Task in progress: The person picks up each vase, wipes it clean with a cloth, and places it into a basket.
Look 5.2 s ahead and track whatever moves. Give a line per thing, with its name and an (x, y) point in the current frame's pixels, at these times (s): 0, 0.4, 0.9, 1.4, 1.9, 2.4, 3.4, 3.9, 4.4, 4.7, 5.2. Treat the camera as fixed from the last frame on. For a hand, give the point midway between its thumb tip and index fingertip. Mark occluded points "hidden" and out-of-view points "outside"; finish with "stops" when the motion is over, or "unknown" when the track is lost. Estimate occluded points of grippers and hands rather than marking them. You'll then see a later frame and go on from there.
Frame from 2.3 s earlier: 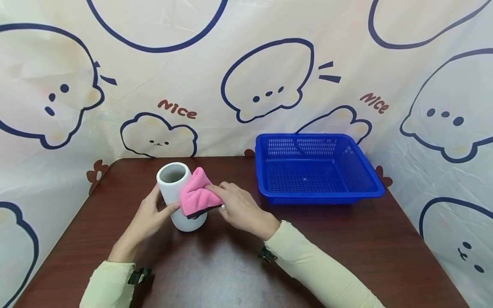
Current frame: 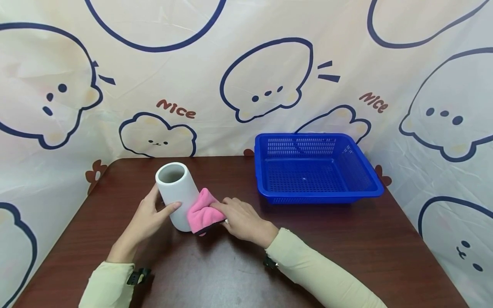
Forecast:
pink cloth with black trim: (204, 212) (206, 216) (207, 220) (207, 222) (208, 222) (207, 223) (210, 218) (213, 211) (210, 194) (208, 185) (201, 183)
right hand: (210, 215) (212, 218) (213, 224) (213, 225) (212, 224) (212, 224) (216, 218) (221, 210) (220, 196) (220, 188) (212, 184)

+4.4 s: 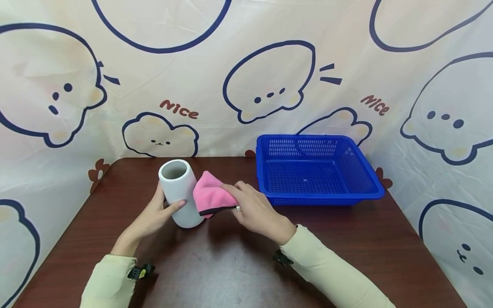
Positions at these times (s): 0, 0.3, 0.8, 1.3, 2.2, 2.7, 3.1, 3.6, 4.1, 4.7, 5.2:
pink cloth with black trim: (212, 194) (210, 185) (203, 182) (199, 184) (198, 190) (199, 195) (200, 197) (202, 200) (204, 204) (206, 212) (207, 216)
right hand: (222, 196) (222, 188) (214, 184) (208, 187) (208, 193) (208, 198) (209, 200) (209, 202) (210, 208) (211, 214) (212, 217)

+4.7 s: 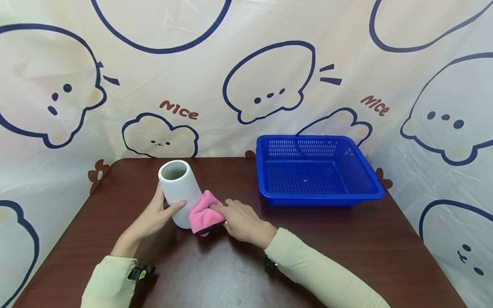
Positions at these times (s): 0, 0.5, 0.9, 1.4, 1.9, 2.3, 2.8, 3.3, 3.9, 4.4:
pink cloth with black trim: (206, 213) (207, 216) (208, 219) (209, 220) (210, 219) (212, 217) (213, 211) (213, 202) (212, 193) (208, 185)
right hand: (211, 215) (212, 218) (213, 220) (214, 221) (215, 220) (218, 217) (219, 212) (221, 203) (221, 194) (219, 187)

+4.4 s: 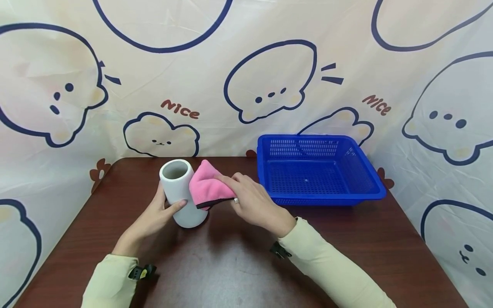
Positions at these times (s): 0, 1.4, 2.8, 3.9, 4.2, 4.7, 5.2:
pink cloth with black trim: (209, 185) (200, 183) (201, 188) (202, 193) (202, 194) (203, 197) (204, 199)
right hand: (220, 186) (210, 184) (210, 191) (210, 195) (210, 197) (211, 199) (211, 202)

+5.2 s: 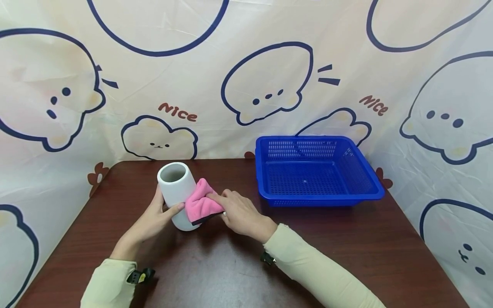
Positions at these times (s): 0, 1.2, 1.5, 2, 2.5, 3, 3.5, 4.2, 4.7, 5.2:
pink cloth with black trim: (203, 202) (206, 214) (207, 215) (207, 217) (208, 218) (208, 220) (209, 219) (212, 218) (214, 215) (214, 210)
right hand: (209, 205) (212, 215) (212, 217) (212, 219) (213, 221) (213, 223) (213, 223) (218, 219) (219, 215) (220, 210)

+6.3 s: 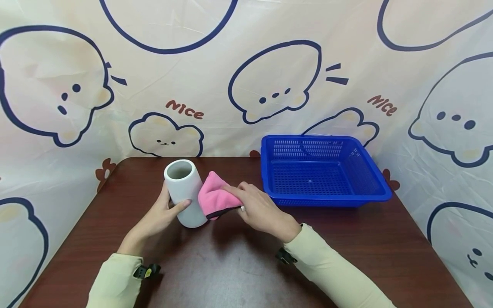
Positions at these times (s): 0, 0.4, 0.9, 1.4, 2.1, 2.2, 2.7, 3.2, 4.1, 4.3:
pink cloth with black trim: (216, 195) (215, 188) (210, 182) (204, 183) (204, 187) (203, 187) (203, 188) (205, 192) (206, 197) (207, 198)
right hand: (226, 196) (224, 190) (220, 185) (213, 186) (212, 190) (212, 190) (212, 191) (213, 194) (214, 200) (214, 202)

